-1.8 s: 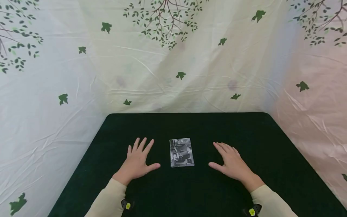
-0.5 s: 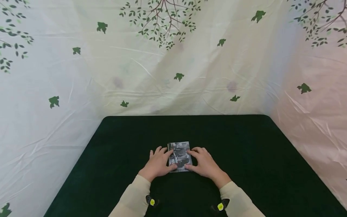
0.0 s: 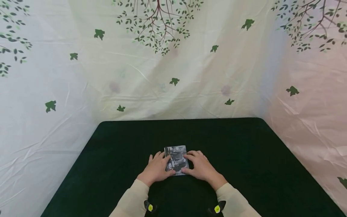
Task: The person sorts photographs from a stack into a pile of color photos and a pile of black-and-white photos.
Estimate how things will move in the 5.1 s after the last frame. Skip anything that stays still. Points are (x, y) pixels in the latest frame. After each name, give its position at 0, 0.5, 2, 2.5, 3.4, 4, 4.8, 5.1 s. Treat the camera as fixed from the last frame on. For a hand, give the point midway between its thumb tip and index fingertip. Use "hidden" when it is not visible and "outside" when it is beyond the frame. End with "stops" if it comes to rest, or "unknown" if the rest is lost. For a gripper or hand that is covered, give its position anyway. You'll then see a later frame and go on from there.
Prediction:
black-and-white photo: (177, 160) (176, 159) (178, 158) (180, 154) (187, 153) (210, 155) (212, 160) (212, 160)
left hand: (173, 163) (174, 164) (175, 164) (175, 158) (178, 147) (200, 151) (203, 158) (202, 159)
right hand: (183, 162) (183, 161) (188, 157) (190, 153) (197, 152) (219, 152) (221, 158) (221, 159)

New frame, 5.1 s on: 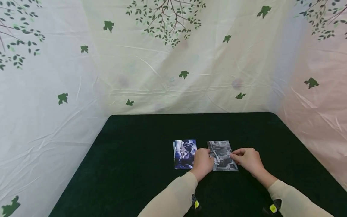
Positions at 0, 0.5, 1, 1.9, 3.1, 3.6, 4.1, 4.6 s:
left hand: (212, 154) (214, 156) (213, 157) (214, 159) (214, 156) (196, 145) (174, 146) (175, 152)
right hand: (231, 154) (231, 155) (231, 156) (231, 156) (232, 157) (233, 153) (207, 152) (196, 152)

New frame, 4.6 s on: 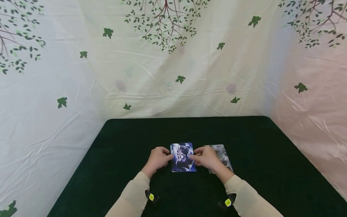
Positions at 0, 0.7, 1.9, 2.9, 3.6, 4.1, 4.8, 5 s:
blue and purple photo: (183, 157) (182, 157) (181, 154) (181, 152) (161, 153) (148, 155) (144, 160) (145, 160)
left hand: (171, 154) (172, 157) (171, 156) (171, 151) (151, 151) (137, 154) (135, 159) (135, 159)
right hand: (192, 154) (191, 157) (192, 153) (193, 150) (173, 150) (160, 153) (156, 158) (156, 159)

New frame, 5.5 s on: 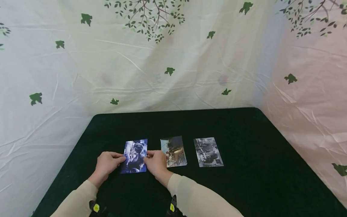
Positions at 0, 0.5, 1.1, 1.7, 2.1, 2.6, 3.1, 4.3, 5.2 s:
left hand: (125, 157) (126, 159) (126, 159) (142, 150) (161, 146) (163, 147) (164, 151) (166, 157) (165, 156)
right hand: (145, 155) (146, 156) (146, 156) (159, 148) (179, 145) (181, 148) (181, 148) (181, 152) (182, 152)

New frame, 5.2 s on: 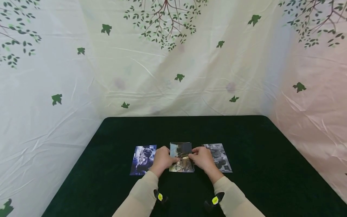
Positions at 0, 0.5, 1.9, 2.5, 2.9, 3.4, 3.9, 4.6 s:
color photo of an outdoor scene: (182, 157) (181, 156) (181, 155) (181, 148) (181, 145) (180, 144) (180, 144) (171, 150)
left hand: (175, 157) (175, 156) (173, 151) (172, 143) (171, 141) (171, 140) (171, 140) (161, 146)
right hand: (191, 153) (191, 154) (191, 152) (192, 145) (192, 141) (192, 141) (192, 142) (182, 147)

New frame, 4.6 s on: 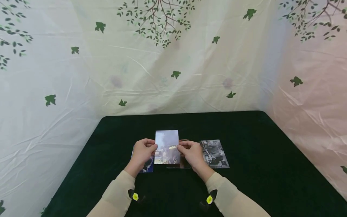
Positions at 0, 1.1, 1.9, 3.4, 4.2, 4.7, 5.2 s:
color photo of an outdoor scene: (167, 147) (143, 158) stops
left hand: (157, 144) (134, 156) (134, 156) (133, 156) (168, 147) (170, 151) (171, 153)
right hand: (178, 144) (154, 156) (154, 157) (153, 156) (190, 143) (190, 147) (189, 149)

